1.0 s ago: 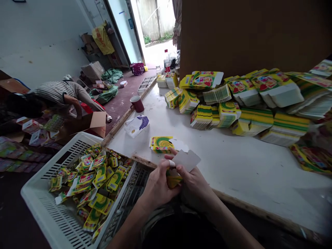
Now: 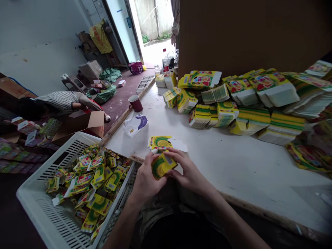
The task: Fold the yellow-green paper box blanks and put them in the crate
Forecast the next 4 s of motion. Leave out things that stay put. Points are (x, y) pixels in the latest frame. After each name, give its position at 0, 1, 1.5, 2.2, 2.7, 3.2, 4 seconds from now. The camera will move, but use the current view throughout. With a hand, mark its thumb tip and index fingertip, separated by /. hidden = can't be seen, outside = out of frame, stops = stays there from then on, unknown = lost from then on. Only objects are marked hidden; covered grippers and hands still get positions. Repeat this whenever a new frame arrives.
yellow-green paper box: (166, 143) (150, 162) (148, 164) (145, 164) (160, 159) (166, 164) (167, 163)
left hand: (168, 174)/(158, 151) (152, 158)/(153, 148) (143, 164)/(153, 158) (141, 163)/(151, 158) (154, 156)/(153, 152) (174, 180)/(165, 156) (169, 172)/(161, 154)
right hand: (170, 170)/(165, 153) (164, 171)/(170, 165) (153, 182)/(159, 171) (155, 180)/(162, 173) (167, 161)/(166, 163) (170, 169)/(176, 146) (173, 166)/(163, 155)

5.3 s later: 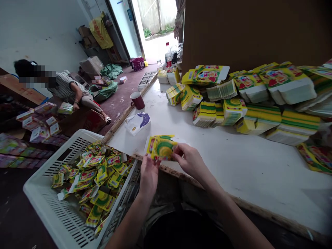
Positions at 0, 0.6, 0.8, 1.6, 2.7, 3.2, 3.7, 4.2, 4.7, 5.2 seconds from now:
yellow-green paper box: (163, 147) (152, 169) (161, 162) (173, 165) (169, 167) (97, 164) hidden hidden hidden hidden
yellow-green paper box: hidden (170, 144) (170, 144) (170, 144) (170, 144) (167, 142) (153, 165) (157, 165) (166, 163) (175, 169)
left hand: (149, 155)/(152, 151) (145, 164)/(155, 161) (155, 164)/(158, 155) (178, 180)/(166, 155) (172, 177)/(163, 153) (126, 153)/(137, 149) unknown
right hand: (172, 155)/(176, 158) (158, 187)/(165, 174) (165, 173)/(166, 163) (181, 161)/(180, 146) (172, 176)/(167, 164) (174, 148)/(173, 145) (169, 169)/(174, 165) (161, 178)/(167, 168) (175, 166)/(167, 166) (176, 163)/(167, 156)

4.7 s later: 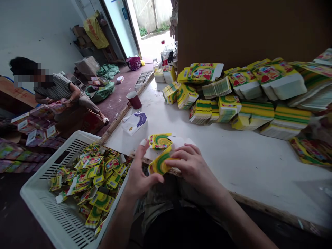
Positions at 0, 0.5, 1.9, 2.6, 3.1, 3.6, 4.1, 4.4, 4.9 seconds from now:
yellow-green paper box: (162, 161) (173, 168) (164, 165) (104, 157) (98, 177) stops
yellow-green paper box: (165, 141) (165, 141) (165, 141) (165, 141) (156, 144) (136, 166) (163, 162) (164, 162) (172, 171)
left hand: (162, 172)/(151, 143) (177, 176)/(167, 154) (170, 174)/(158, 152) (104, 158)/(112, 149) (152, 152)/(154, 153) (147, 159)/(155, 153) (161, 157)/(157, 152) (158, 168)/(150, 142) (178, 178)/(167, 155)
right hand: (172, 164)/(164, 164) (173, 161)/(164, 154) (169, 172)/(166, 171) (168, 150)/(169, 141) (172, 150)/(174, 152) (159, 176)/(165, 170) (168, 161)/(165, 158) (172, 164)/(165, 164) (174, 159)/(165, 152)

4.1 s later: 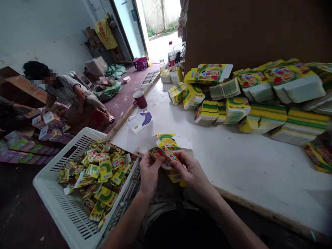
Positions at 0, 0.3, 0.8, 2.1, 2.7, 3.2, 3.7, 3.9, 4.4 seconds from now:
yellow-green paper box: (169, 158) (169, 159) (176, 166) (153, 153) hidden hidden hidden hidden hidden
yellow-green paper box: (173, 140) (173, 140) (173, 140) (173, 140) (165, 142) (158, 164) (157, 160) (167, 160) (168, 169)
left hand: (165, 156)/(161, 151) (162, 166)/(154, 141) (181, 178)/(170, 154) (155, 162)/(146, 147) (151, 149)/(152, 153) (155, 161)/(159, 150) (150, 160)/(158, 152) (163, 157)/(159, 152) (177, 183)/(172, 155)
right hand: (172, 160)/(169, 157) (176, 163)/(169, 162) (178, 159)/(169, 152) (169, 162)/(170, 143) (176, 147)/(176, 148) (167, 171)/(174, 165) (164, 174)/(166, 164) (169, 164)/(168, 159) (173, 170)/(165, 157)

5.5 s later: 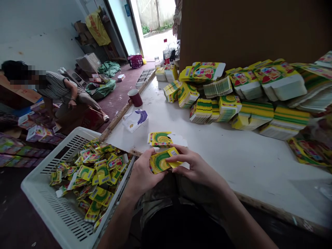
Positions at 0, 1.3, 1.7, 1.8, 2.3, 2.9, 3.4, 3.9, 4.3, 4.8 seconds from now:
yellow-green paper box: (165, 138) (129, 158) (120, 161) (124, 157) (130, 166) (148, 167) (139, 166) (99, 163) hidden hidden
yellow-green paper box: hidden (158, 140) (158, 140) (158, 140) (158, 140) (158, 140) (158, 140) (158, 140) (160, 138) (149, 157)
left hand: (166, 169)/(160, 150) (134, 153)/(143, 144) unknown
right hand: (171, 167)/(164, 161) (148, 169)/(154, 162) (137, 175)/(142, 163) (142, 168)/(145, 160) (153, 164)/(145, 160) (154, 160)/(151, 149) (156, 166)/(146, 159) (156, 150)/(158, 138) (164, 143)/(167, 142) (155, 164)/(162, 164)

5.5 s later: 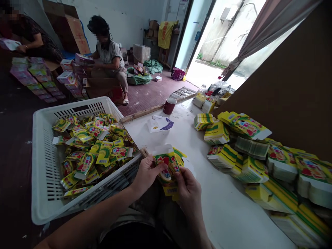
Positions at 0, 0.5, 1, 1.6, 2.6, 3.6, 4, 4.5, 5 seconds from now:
yellow-green paper box: (168, 169) (175, 170) (169, 170) (166, 178) hidden hidden hidden hidden hidden
yellow-green paper box: (179, 155) (179, 155) (179, 155) (179, 155) (168, 169) (169, 174) (175, 177) (172, 176) (169, 177)
left hand: (168, 161)/(166, 156) (174, 189)/(171, 160) (171, 184)/(174, 166) (164, 189)/(167, 163) (168, 166)/(174, 165) (167, 179)/(167, 150) (174, 190)/(172, 165) (166, 185)/(170, 165) (163, 187)/(167, 170)
right hand: (178, 172)/(174, 171) (183, 174)/(197, 160) (169, 181)/(171, 162) (165, 185)/(164, 175) (171, 182)/(177, 181) (178, 179)/(171, 174) (180, 172)/(171, 163) (172, 180)/(172, 163) (166, 185)/(164, 176)

